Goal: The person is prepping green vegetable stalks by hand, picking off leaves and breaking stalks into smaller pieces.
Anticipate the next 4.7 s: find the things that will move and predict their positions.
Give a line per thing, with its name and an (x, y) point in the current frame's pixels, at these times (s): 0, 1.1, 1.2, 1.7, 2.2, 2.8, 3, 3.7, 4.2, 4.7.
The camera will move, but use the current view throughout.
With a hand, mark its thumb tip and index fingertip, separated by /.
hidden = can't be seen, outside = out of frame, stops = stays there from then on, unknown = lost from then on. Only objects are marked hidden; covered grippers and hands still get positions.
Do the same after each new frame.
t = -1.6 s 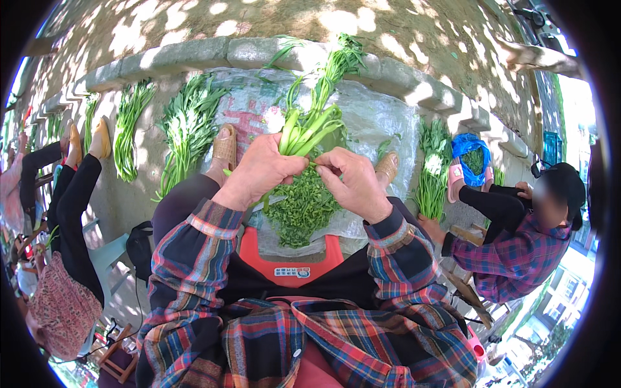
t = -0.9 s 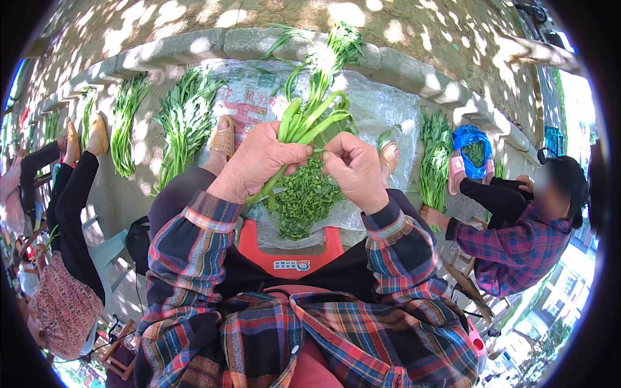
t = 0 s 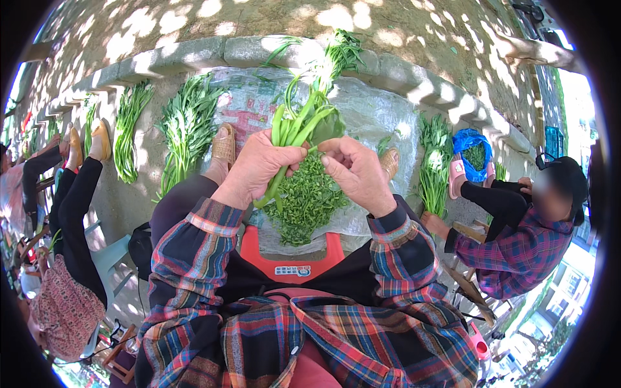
bunch of green vegetable stalks: (290, 138) (296, 142) (298, 143) (292, 140) (298, 141) (291, 142) (278, 131) (299, 139) (298, 131) (306, 137)
left hand: (305, 151)/(306, 143) (307, 164)/(308, 156) (309, 164)/(309, 154) (307, 160)/(307, 145) (305, 162)/(307, 151) (304, 159)/(306, 148) (292, 137)/(295, 133) (330, 159)/(319, 129) (313, 131)/(319, 120) (344, 155)/(333, 126)
right hand: (324, 163)/(324, 152) (329, 161)/(335, 165) (331, 159)/(336, 163) (329, 162)/(329, 155) (322, 167)/(323, 162) (351, 150)/(350, 152) (327, 168)/(324, 162) (318, 130)/(323, 105) (327, 121)/(324, 99) (336, 124)/(329, 101)

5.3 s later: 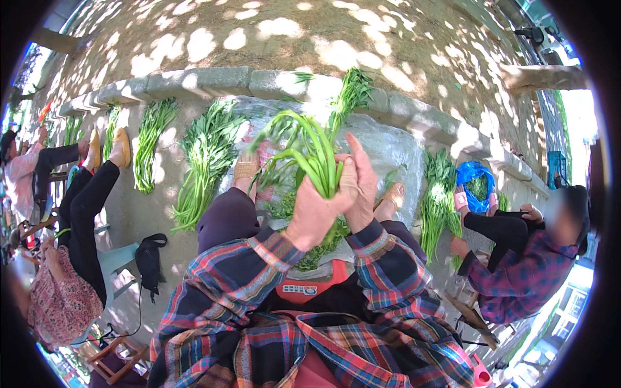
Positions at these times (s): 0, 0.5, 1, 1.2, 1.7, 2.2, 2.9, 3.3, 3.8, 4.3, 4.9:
bunch of green vegetable stalks: (321, 167) (294, 143) (295, 145) (300, 147) (306, 144) (312, 147) (318, 165) (327, 172) (307, 159) (300, 145) (302, 143)
left hand: (352, 179)/(350, 163) (303, 147)/(311, 139) (309, 152)/(310, 146) (312, 153)/(313, 146) (318, 156)/(321, 148) (328, 165)/(328, 155) (329, 182)/(331, 173) (336, 185)/(341, 177) (318, 160)/(320, 152) (311, 148)/(312, 143) (309, 143)/(313, 138)
right hand: (343, 158)/(349, 136) (323, 170)/(325, 146) (355, 174)/(356, 138) (352, 160)/(353, 132) (361, 168)/(359, 125) (342, 172)/(342, 148) (344, 181)/(345, 177) (346, 179)/(349, 173) (340, 176)/(344, 165) (326, 185)/(328, 172) (326, 184)/(330, 182)

